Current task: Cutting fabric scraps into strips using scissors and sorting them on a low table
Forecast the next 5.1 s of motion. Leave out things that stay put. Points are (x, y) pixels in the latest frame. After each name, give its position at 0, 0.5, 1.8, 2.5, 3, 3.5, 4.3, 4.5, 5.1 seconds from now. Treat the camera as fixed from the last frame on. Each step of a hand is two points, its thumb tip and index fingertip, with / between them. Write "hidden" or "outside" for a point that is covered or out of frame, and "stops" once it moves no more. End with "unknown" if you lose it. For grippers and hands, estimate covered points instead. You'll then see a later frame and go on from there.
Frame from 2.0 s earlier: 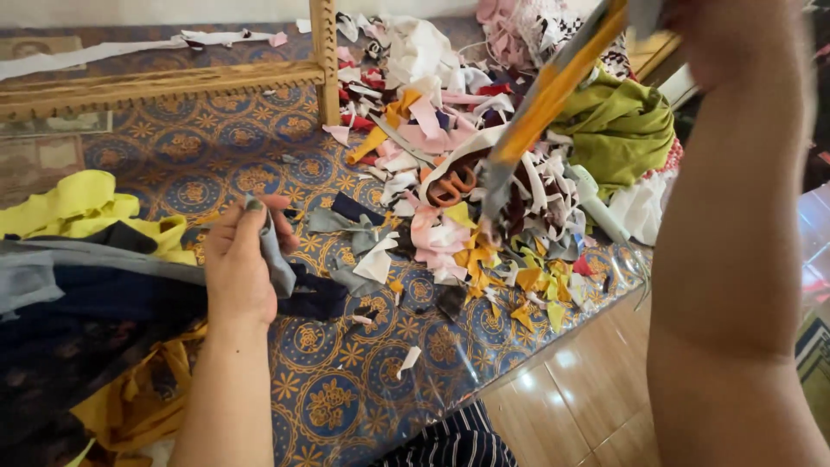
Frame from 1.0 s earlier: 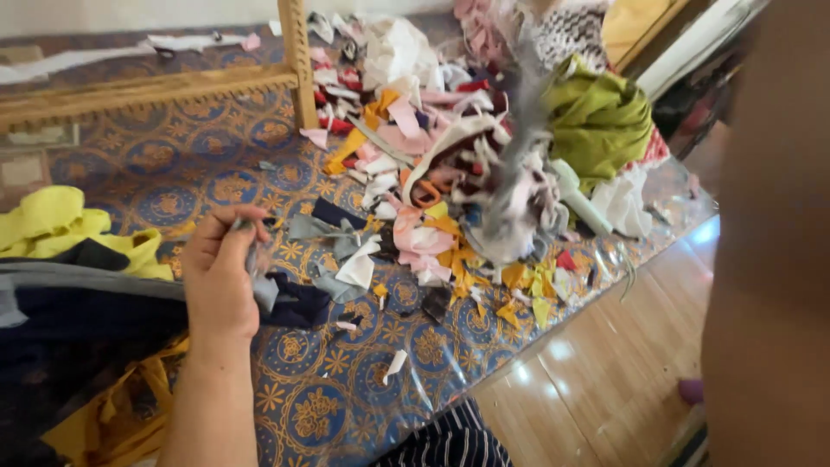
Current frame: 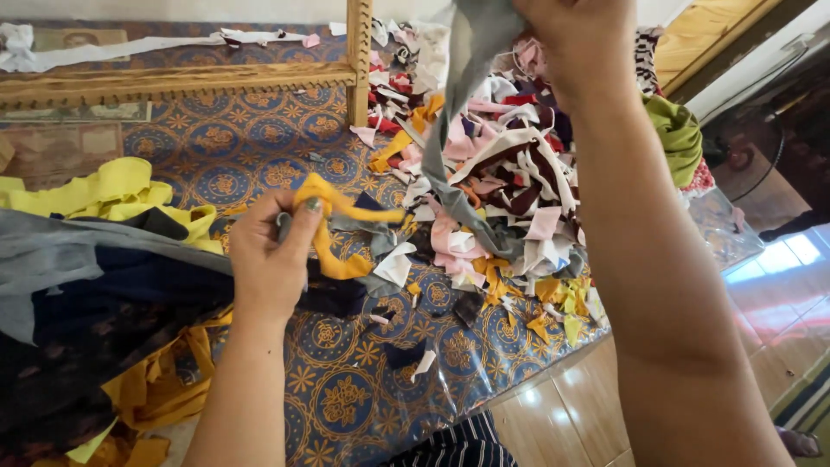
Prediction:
grey fabric strip: (437, 149) (447, 146) (649, 104) (381, 291) (327, 290) (387, 293) (398, 295) (399, 301) (394, 304)
long grey fabric strip: (201, 258) (218, 266) (210, 259) (172, 261) (108, 237) (173, 277) (184, 272) (183, 271) (178, 265)
mustard yellow fabric strip: (324, 227) (393, 236) (358, 252) stops
blue striped fabric strip: hidden hidden (383, 174) (365, 185) (351, 194) stops
tangle of white and maroon scraps: (516, 182) (516, 182) (532, 181) (488, 203) stops
left hand: (319, 212)/(319, 210) (394, 270)/(395, 251) (344, 216)/(351, 224) (275, 203)/(300, 215) (133, 194)/(167, 180) (347, 234)/(327, 219) (357, 244)/(348, 193) (345, 245)/(343, 202) (338, 232)/(325, 224)
right hand: outside (442, 203)/(451, 195) (526, 31)/(515, 58) (365, 277)/(347, 272) (495, 371)/(476, 380) (434, 255)/(442, 228) (372, 209)/(368, 193) (373, 209)/(360, 203) (366, 219)/(355, 217)

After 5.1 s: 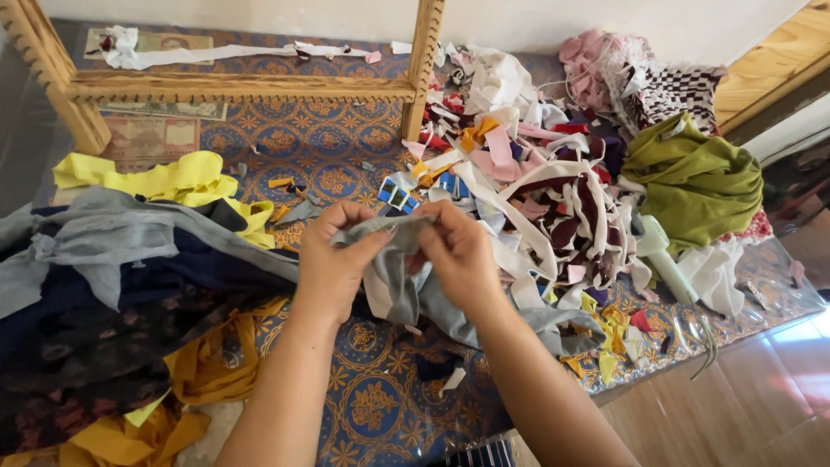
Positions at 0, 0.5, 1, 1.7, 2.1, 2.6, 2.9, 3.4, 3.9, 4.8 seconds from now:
grey fabric strip: (437, 309) (418, 288) (431, 287) (429, 293) (429, 289) (435, 289) (430, 294) (431, 286) (433, 292) (418, 290)
long grey fabric strip: (249, 250) (229, 247) (243, 245) (242, 250) (239, 247) (244, 249) (243, 249) (245, 246) (248, 250) (232, 254)
orange-handled scissors: hidden hidden hidden hidden (475, 216) (475, 216) (475, 216) (475, 216) (475, 216) (564, 110)
blue striped fabric strip: (412, 196) (412, 196) (442, 224) (436, 233) stops
tangle of white and maroon scraps: (558, 221) (558, 221) (558, 221) (562, 202) (579, 210) (587, 220) (575, 219) (584, 199) (586, 197) (526, 237)
left hand: (390, 234)/(379, 226) (319, 194)/(326, 212) (335, 196)/(340, 210) (338, 202)/(341, 218) (341, 195)/(344, 215) (351, 203)/(351, 221) (350, 205)/(356, 215) (353, 205)/(358, 214) (355, 205)/(359, 212) (343, 207)/(349, 209)
right hand: (418, 224)/(408, 222) (470, 173)/(472, 168) (485, 231)/(480, 219) (532, 198)/(545, 169) (533, 219)/(532, 209) (513, 199)/(508, 189) (508, 229)/(501, 196) (518, 231)/(507, 207) (524, 228)/(529, 225) (549, 139)/(557, 125)

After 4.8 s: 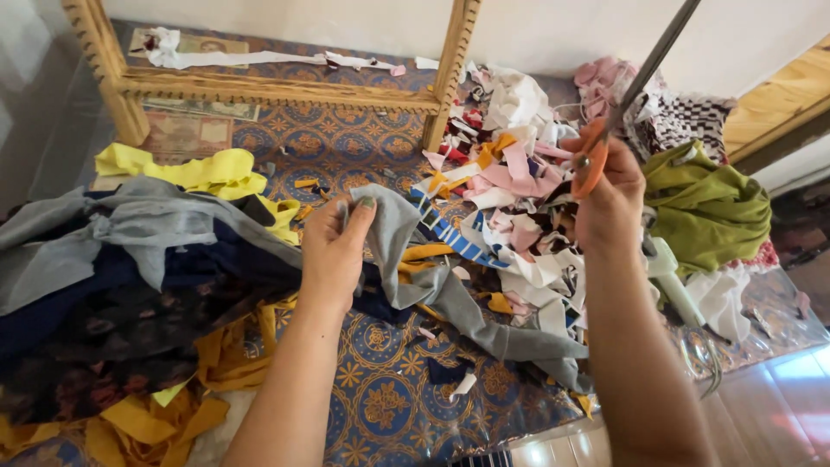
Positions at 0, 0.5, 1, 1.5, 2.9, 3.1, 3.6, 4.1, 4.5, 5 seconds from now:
grey fabric strip: (441, 291) (401, 281) (385, 272) (407, 275) (409, 274) (410, 275) (415, 279) (416, 282) stops
long grey fabric strip: (268, 244) (226, 224) (226, 224) (244, 235) (242, 237) (243, 237) (245, 236) (242, 236) (244, 237) (247, 241)
orange-handled scissors: (610, 123) (425, 259) (404, 279) (417, 251) (418, 266) (417, 269) (421, 269) (424, 272) (407, 284) (405, 279)
left hand: (375, 206)/(381, 209) (320, 192)/(324, 173) (324, 193)/(322, 171) (374, 208)/(361, 190) (368, 222)/(316, 145) (377, 227)/(333, 152) (376, 237)/(348, 152) (371, 238)/(343, 149) (378, 226)/(372, 203) (387, 232)/(382, 214)
right hand: (576, 154)/(583, 142) (443, 273)/(436, 282) (430, 301)/(434, 311) (466, 262)/(440, 292) (446, 285)/(444, 292) (443, 288)/(435, 293) (459, 290)/(451, 295) (463, 288)/(461, 293) (463, 302)/(448, 304) (465, 300)/(456, 304)

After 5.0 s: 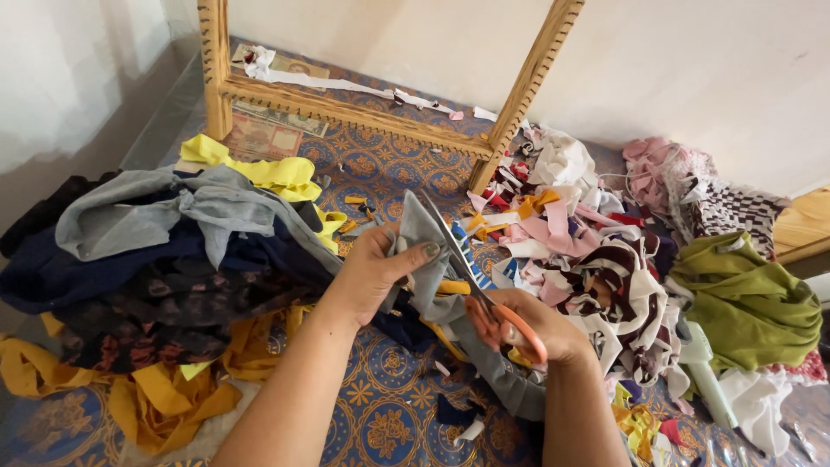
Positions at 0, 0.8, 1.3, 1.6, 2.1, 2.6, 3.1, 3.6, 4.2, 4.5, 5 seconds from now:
grey fabric strip: (451, 313) (452, 318) (462, 324) (465, 322) (479, 328) (491, 340) (485, 336) (484, 342) (490, 348) (494, 347) (497, 352)
long grey fabric strip: (309, 241) (310, 242) (312, 245) (313, 246) (326, 250) (338, 261) stops
orange-handled scissors: (477, 293) (474, 291) (477, 288) (492, 277) (525, 254) (546, 260) stops
left hand: (434, 257)/(431, 241) (439, 258)/(433, 245) (451, 267)/(446, 251) (449, 269)/(445, 256) (459, 281)/(457, 261) (467, 296)/(469, 247) (452, 256)/(473, 242) (466, 266)/(486, 262) (472, 274)/(481, 271) (470, 288)/(470, 292) (459, 276)/(455, 286)
right hand: (500, 333)/(486, 338) (490, 323)/(476, 335) (493, 321)/(478, 328) (493, 301)/(493, 312) (532, 262)/(537, 250) (525, 253)/(530, 249) (546, 248)/(541, 243) (467, 280)/(471, 272) (484, 257)/(472, 264) (484, 267)/(477, 270) (463, 305)/(459, 287)

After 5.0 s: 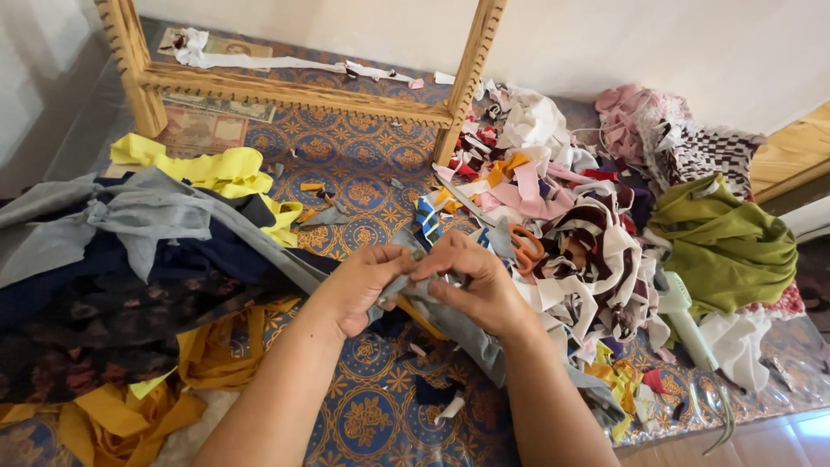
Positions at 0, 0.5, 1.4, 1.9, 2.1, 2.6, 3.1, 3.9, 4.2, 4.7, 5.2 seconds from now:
left hand: (418, 257)/(415, 268) (399, 234)/(410, 237) (414, 248)/(422, 237) (407, 244)/(422, 236) (411, 245)/(413, 260) (421, 244)/(423, 245) (423, 249)/(415, 237) (449, 291)/(444, 271) (440, 266)/(428, 254) (431, 267)/(425, 258) (421, 259)/(428, 254)
right hand: (422, 288)/(416, 269) (432, 288)/(430, 282) (438, 281)/(431, 280) (432, 286)/(429, 284) (437, 285)/(433, 282) (449, 297)/(444, 295) (454, 318)/(449, 313) (442, 266)/(437, 260) (437, 270)/(439, 256) (436, 259)/(429, 248) (436, 263)/(439, 256)

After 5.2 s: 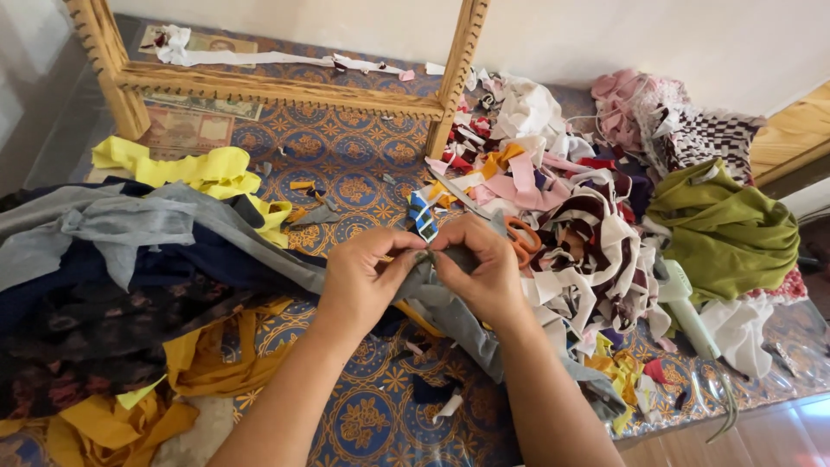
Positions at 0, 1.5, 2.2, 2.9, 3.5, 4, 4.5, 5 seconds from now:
left hand: (414, 254)/(421, 248) (390, 228)/(389, 248) (395, 265)/(401, 259) (405, 269)/(412, 251) (409, 264)/(416, 259) (407, 267)/(413, 260) (411, 276)/(414, 271) (406, 262)/(413, 254)
right hand: (430, 258)/(432, 249) (417, 280)/(421, 283) (438, 270)/(420, 256) (430, 264)/(424, 258) (430, 264)/(426, 258) (440, 268)/(431, 264) (437, 275)/(431, 268) (429, 259)/(421, 248)

